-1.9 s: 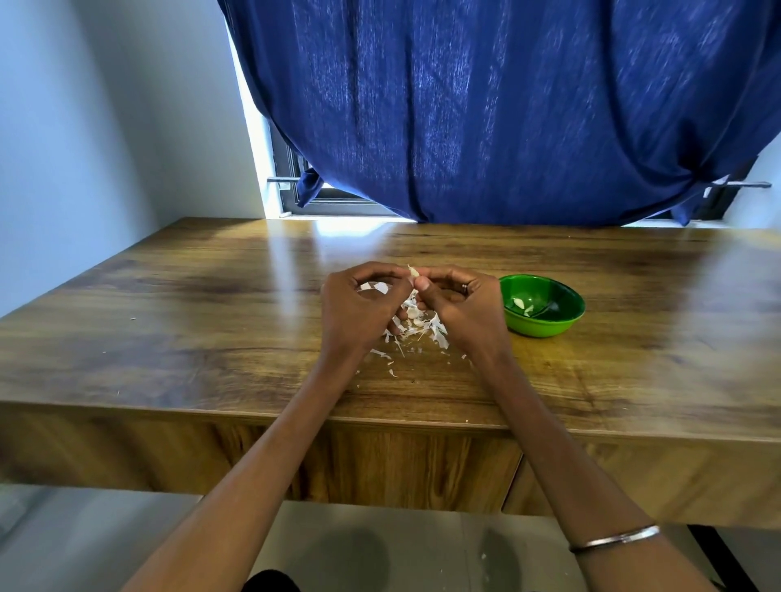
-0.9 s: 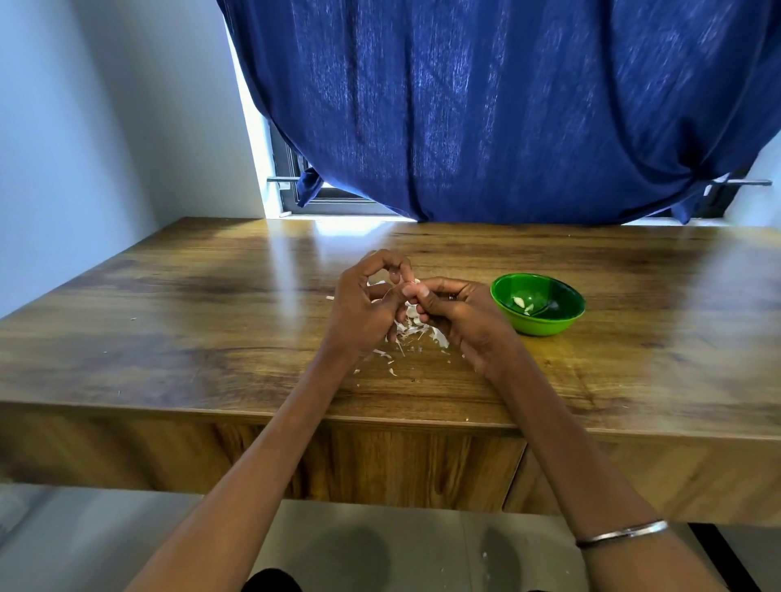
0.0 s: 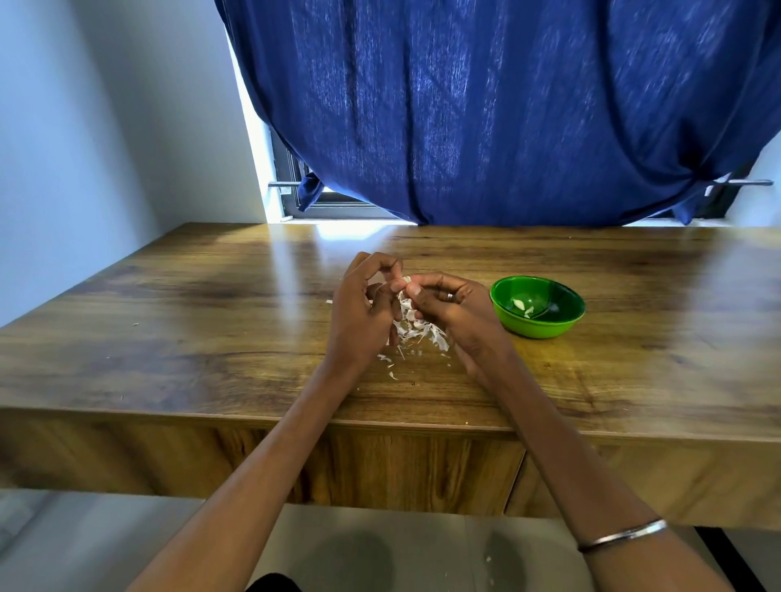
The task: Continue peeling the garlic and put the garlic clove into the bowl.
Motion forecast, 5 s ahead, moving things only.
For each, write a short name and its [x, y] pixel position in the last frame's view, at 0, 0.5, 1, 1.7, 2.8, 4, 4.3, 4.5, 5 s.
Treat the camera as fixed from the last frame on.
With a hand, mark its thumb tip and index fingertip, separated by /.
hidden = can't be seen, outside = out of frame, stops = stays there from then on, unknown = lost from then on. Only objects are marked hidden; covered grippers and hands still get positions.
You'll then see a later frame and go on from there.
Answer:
left hand: [392, 282]/[400, 281] [396, 277]/[400, 271] [409, 283]/[406, 278] [396, 273]/[398, 263] [414, 285]/[404, 285] [402, 279]/[406, 282] [405, 283]/[406, 285] [405, 288]/[406, 285] [383, 302]/[398, 289]
right hand: [406, 292]/[405, 285] [415, 285]/[412, 277] [419, 284]/[419, 277] [420, 310]/[408, 297] [415, 290]/[414, 283] [412, 288]/[412, 275] [414, 288]/[413, 279] [414, 287]/[413, 281] [408, 290]/[407, 290]

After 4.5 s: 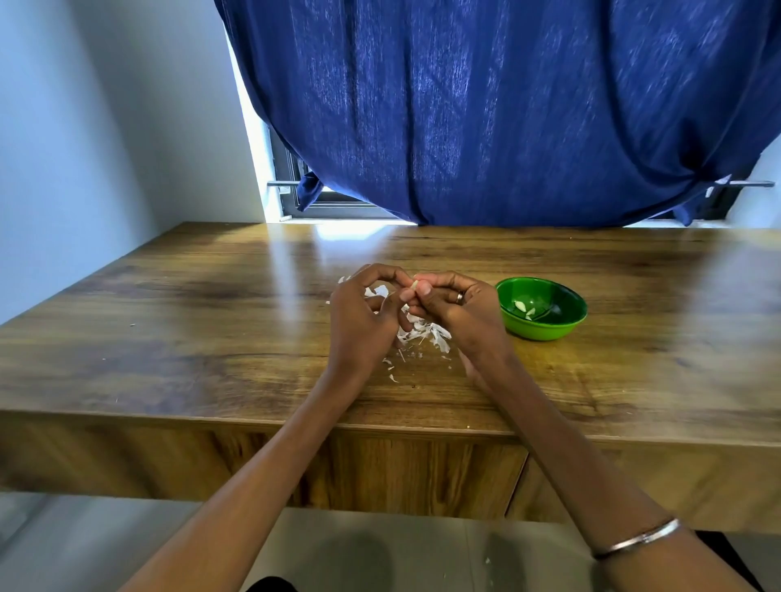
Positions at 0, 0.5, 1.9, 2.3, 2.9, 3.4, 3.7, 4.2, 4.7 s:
left hand: [406, 289]/[407, 286] [383, 303]/[399, 290] [388, 288]/[398, 277] [401, 278]/[395, 271] [401, 277]/[398, 270] [400, 275]/[401, 267] [398, 277]/[402, 264] [397, 274]/[403, 270] [393, 272]/[395, 268]

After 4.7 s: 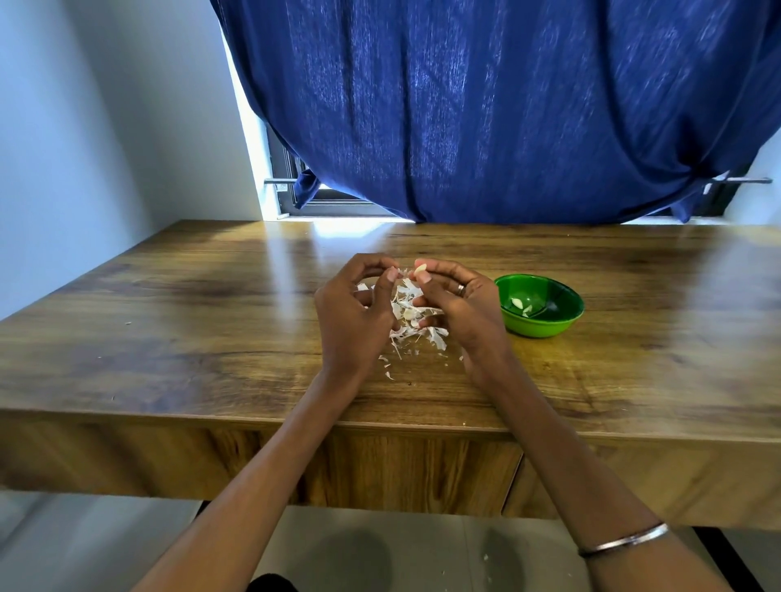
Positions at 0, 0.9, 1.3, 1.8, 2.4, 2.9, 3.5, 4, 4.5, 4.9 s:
small garlic clove: [420, 270] [523, 256] [531, 311] stops
left hand: [389, 269]/[391, 266] [357, 263]/[365, 261] [333, 267]/[348, 256] [325, 304]/[329, 269] [370, 289]/[387, 277] [421, 287]/[420, 274] [404, 278]/[406, 274] [405, 277]/[401, 278] [404, 283]/[409, 281] [404, 283]/[416, 281]
right hand: [418, 277]/[416, 268] [530, 258]/[522, 252] [525, 273]/[515, 267] [391, 306]/[384, 303] [402, 291]/[411, 285] [422, 284]/[420, 273] [428, 283]/[406, 278] [411, 292]/[405, 273] [416, 286]/[414, 280] [417, 297]/[417, 286]

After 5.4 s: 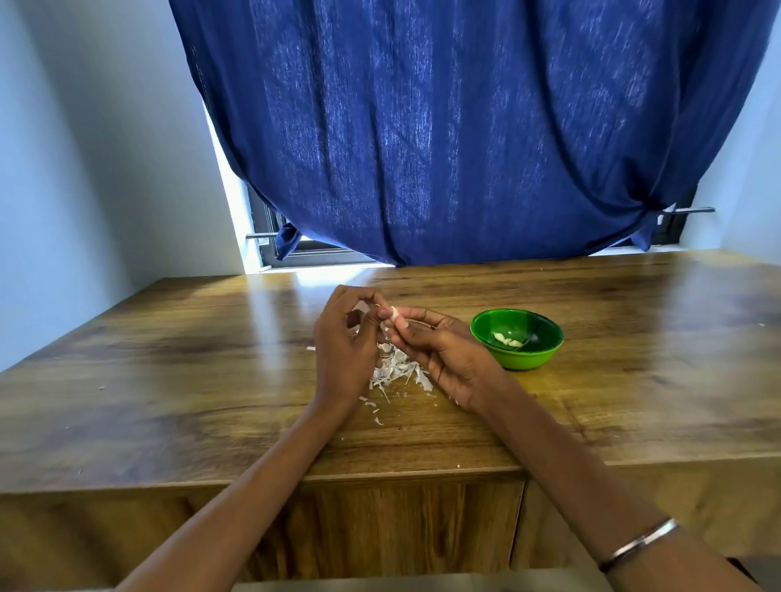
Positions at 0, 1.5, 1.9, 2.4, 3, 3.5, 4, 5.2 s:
left hand: [377, 304]/[385, 306] [387, 318]/[389, 314] [386, 322]/[391, 319] [376, 328]/[394, 313] [380, 316]/[389, 310] [391, 323]/[390, 320] [384, 324]/[398, 319] [381, 311]/[385, 308]
right hand: [396, 329]/[389, 315] [397, 318]/[392, 325] [399, 323]/[398, 330] [396, 326]/[396, 332] [400, 317]/[390, 320] [391, 330]/[389, 328] [395, 330]/[393, 333] [397, 319]/[391, 318]

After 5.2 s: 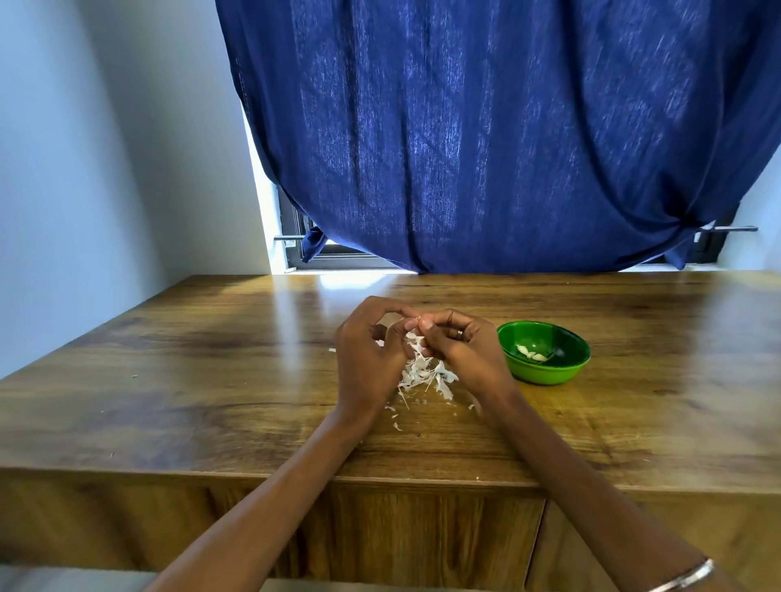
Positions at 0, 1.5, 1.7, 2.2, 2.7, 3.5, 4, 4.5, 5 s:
left hand: [405, 317]/[410, 314] [418, 324]/[413, 322] [410, 334]/[411, 331] [417, 321]/[411, 319] [403, 322]/[408, 314] [401, 315]/[403, 316] [407, 321]/[407, 319] [404, 324]/[409, 323] [391, 323]/[408, 320]

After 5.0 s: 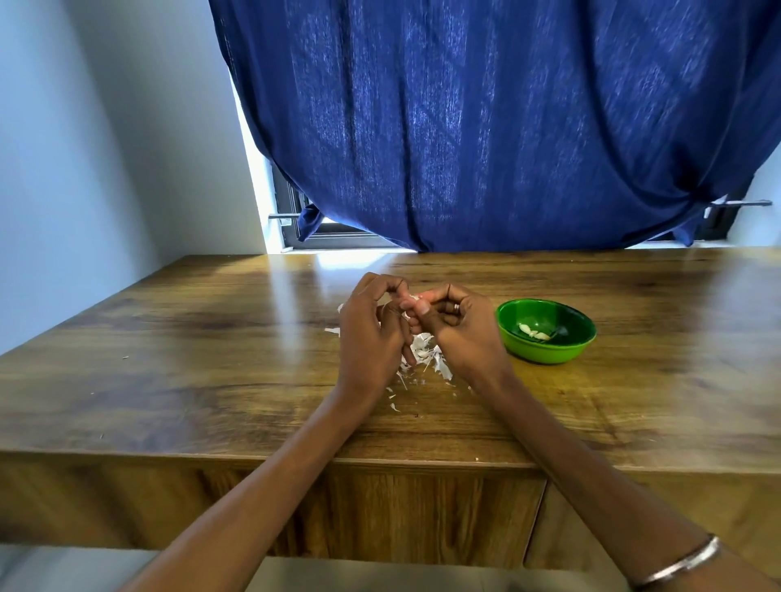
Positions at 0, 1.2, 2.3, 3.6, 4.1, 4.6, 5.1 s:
left hand: [389, 302]/[406, 298] [401, 313]/[409, 311] [393, 305]/[403, 297] [408, 297]/[409, 296] [399, 287]/[405, 294] [404, 288]/[406, 280] [403, 304]/[404, 301]
right hand: [417, 308]/[415, 307] [407, 315]/[412, 314] [414, 306]/[411, 296] [418, 303]/[418, 295] [419, 301]/[427, 290] [421, 298]/[425, 285] [413, 311]/[418, 303]

